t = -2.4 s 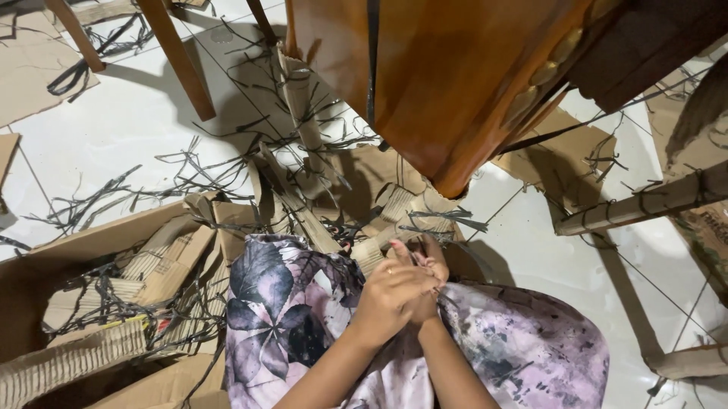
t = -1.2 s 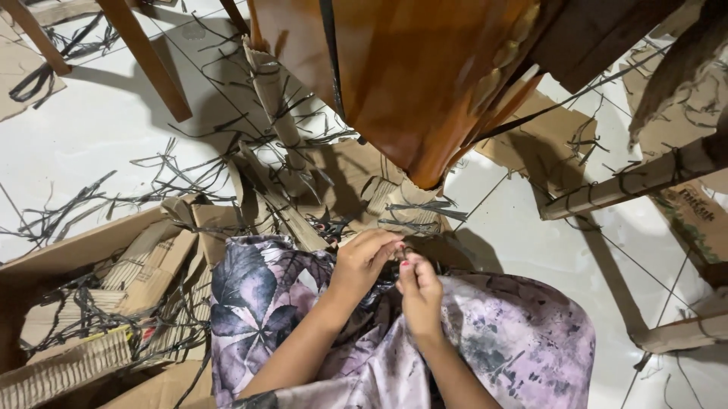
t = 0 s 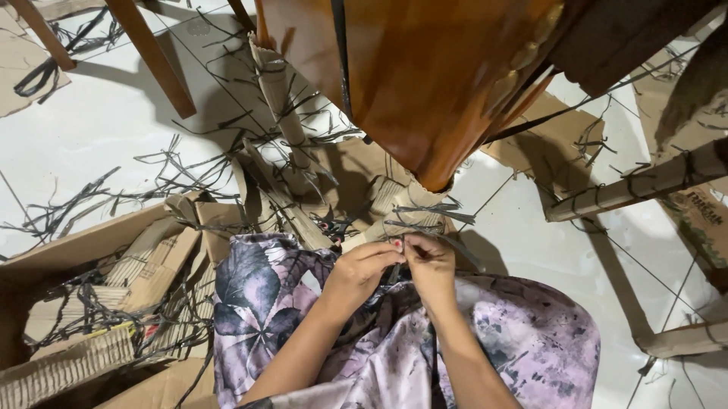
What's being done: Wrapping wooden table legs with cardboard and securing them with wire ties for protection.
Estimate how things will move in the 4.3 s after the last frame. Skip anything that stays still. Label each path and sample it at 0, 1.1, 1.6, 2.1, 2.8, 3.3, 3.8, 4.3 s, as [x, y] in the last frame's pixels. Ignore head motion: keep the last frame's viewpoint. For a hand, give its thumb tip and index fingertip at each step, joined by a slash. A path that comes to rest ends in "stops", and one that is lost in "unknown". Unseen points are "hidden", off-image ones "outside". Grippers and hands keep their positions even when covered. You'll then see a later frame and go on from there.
black tie string: [403, 242] [410, 242] [393, 243] [388, 234] [395, 239] [401, 248] [393, 243] [391, 240]
left hand: [387, 257]/[402, 259] [397, 261]/[406, 272] [375, 238]/[381, 248] [355, 224]/[360, 235] [385, 244]/[385, 246] [391, 240]/[388, 235] [394, 247]/[389, 235] [390, 249]/[390, 234]
right hand: [404, 246]/[400, 243] [419, 241]/[413, 247] [421, 246]/[420, 245] [419, 245]/[412, 247] [404, 238]/[407, 244] [408, 257]/[417, 275] [400, 250]/[406, 250] [391, 246]/[396, 243]

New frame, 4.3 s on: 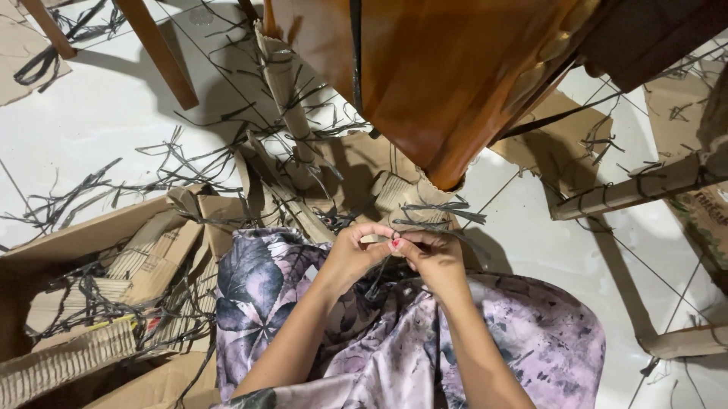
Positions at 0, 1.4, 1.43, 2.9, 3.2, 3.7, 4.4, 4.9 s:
left hand: [395, 246]/[395, 230] [392, 239]/[392, 231] [393, 240]/[394, 231] [371, 233]/[370, 231] [355, 246]/[362, 247] [360, 253]/[363, 256] [357, 246]/[366, 244] [366, 236]/[370, 223]
right hand: [396, 243]/[401, 240] [402, 240]/[412, 229] [403, 240]/[412, 229] [425, 230]/[427, 227] [417, 251]/[415, 247] [401, 257]/[406, 261] [409, 242]/[413, 241] [429, 238]/[422, 237]

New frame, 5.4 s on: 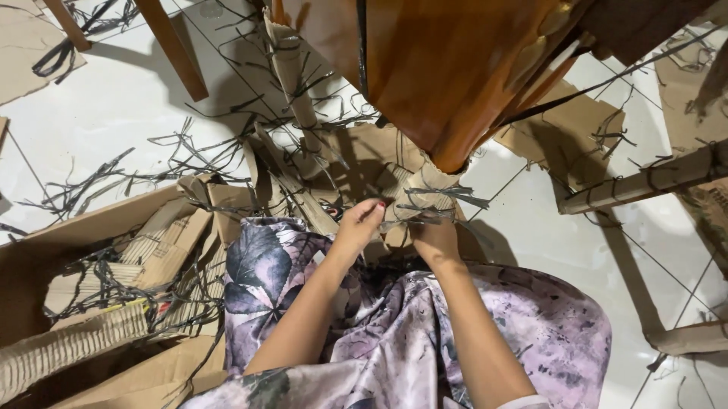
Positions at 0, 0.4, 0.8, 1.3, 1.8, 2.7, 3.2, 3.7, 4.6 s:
black tie string: [397, 222] [396, 222] [390, 226] [384, 226] [382, 235] [385, 231] [383, 232] [389, 235] [382, 241]
left hand: [381, 207]/[383, 201] [386, 211]/[384, 190] [341, 203]/[355, 202] [379, 228]/[375, 223] [384, 233]/[379, 227] stops
right hand: [412, 223]/[415, 226] [410, 227]/[414, 231] [408, 230]/[407, 232] [397, 231]/[395, 232] [375, 254]/[372, 258] [388, 234]/[386, 237] [387, 241]/[391, 237] [392, 237]/[393, 231] [383, 243]/[385, 234]

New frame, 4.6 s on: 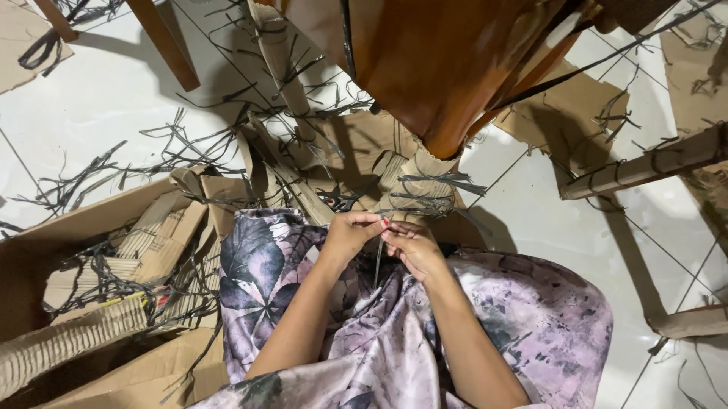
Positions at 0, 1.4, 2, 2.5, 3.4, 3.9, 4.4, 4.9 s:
black tie string: [382, 233] [389, 218] [386, 226] [384, 222] [398, 220] [398, 226] [396, 215] [394, 217]
left hand: [385, 226]/[379, 218] [388, 230]/[380, 215] [381, 240]/[382, 236] [374, 217]/[377, 224] [393, 219]/[390, 222] stops
right hand: [383, 235]/[386, 225] [395, 226]/[396, 214] [392, 233]/[393, 227] [391, 237]/[387, 241] [409, 219]/[411, 235] [404, 239]/[403, 254] [404, 225]/[404, 230] [395, 225]/[398, 220]

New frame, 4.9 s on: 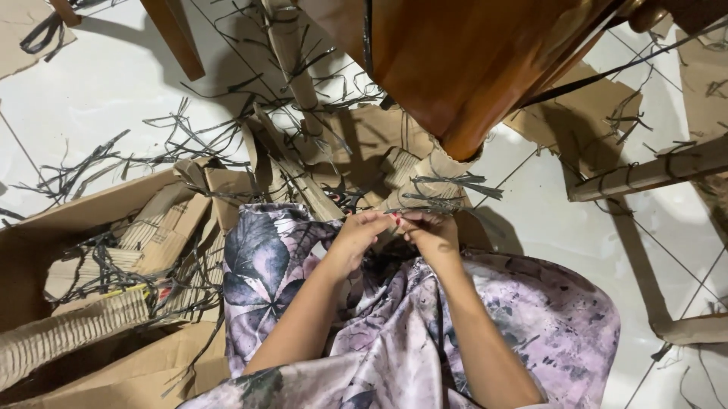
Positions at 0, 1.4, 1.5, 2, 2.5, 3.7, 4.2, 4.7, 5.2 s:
glossy brown wooden table: [445, 51] [445, 51] [445, 51] [445, 51] [445, 51] [445, 51] [431, 39] [443, 37] [438, 30]
left hand: [396, 220]/[393, 216] [394, 226]/[398, 216] [394, 226]/[399, 215] [391, 224]/[393, 219] [382, 222]/[381, 218] [384, 228]/[372, 211] [385, 221]/[376, 218] [405, 216]/[395, 204] [410, 220]/[399, 201]
right hand: [399, 223]/[402, 218] [405, 223]/[412, 215] [404, 223]/[412, 215] [402, 224]/[406, 216] [406, 215]/[412, 212] [395, 221]/[407, 218] [385, 224]/[393, 220] [388, 221]/[393, 220] [419, 217]/[418, 216]

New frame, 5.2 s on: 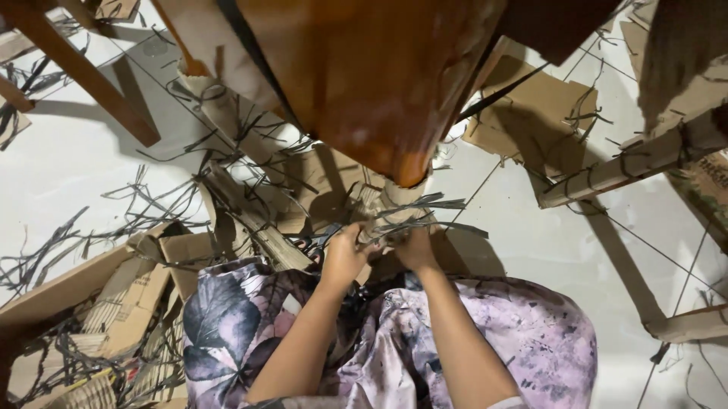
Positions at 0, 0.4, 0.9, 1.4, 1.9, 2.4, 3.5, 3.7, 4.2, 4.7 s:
black tie string: [381, 236] [371, 232] [378, 228] [387, 233] [388, 235] [386, 243] [374, 249] stops
glossy brown wooden table: [355, 70] [311, 60] [317, 60] [358, 73] [377, 78] [388, 93] stops
left hand: [379, 249]/[366, 230] [364, 250]/[348, 230] [351, 240]/[342, 220] [360, 227]/[362, 209] [366, 238]/[369, 231] [360, 242]/[361, 236] [369, 251]/[365, 262] [370, 249]/[362, 260] [371, 251]/[365, 262] [362, 250]/[358, 258]
right hand: [392, 241]/[393, 239] [398, 220]/[409, 210] [430, 201]/[432, 192] [402, 225]/[394, 220] [406, 236]/[407, 236] [404, 266]/[401, 263] [374, 267]/[381, 252] [374, 266]/[379, 250] [376, 263]/[383, 248] [375, 271]/[380, 247]

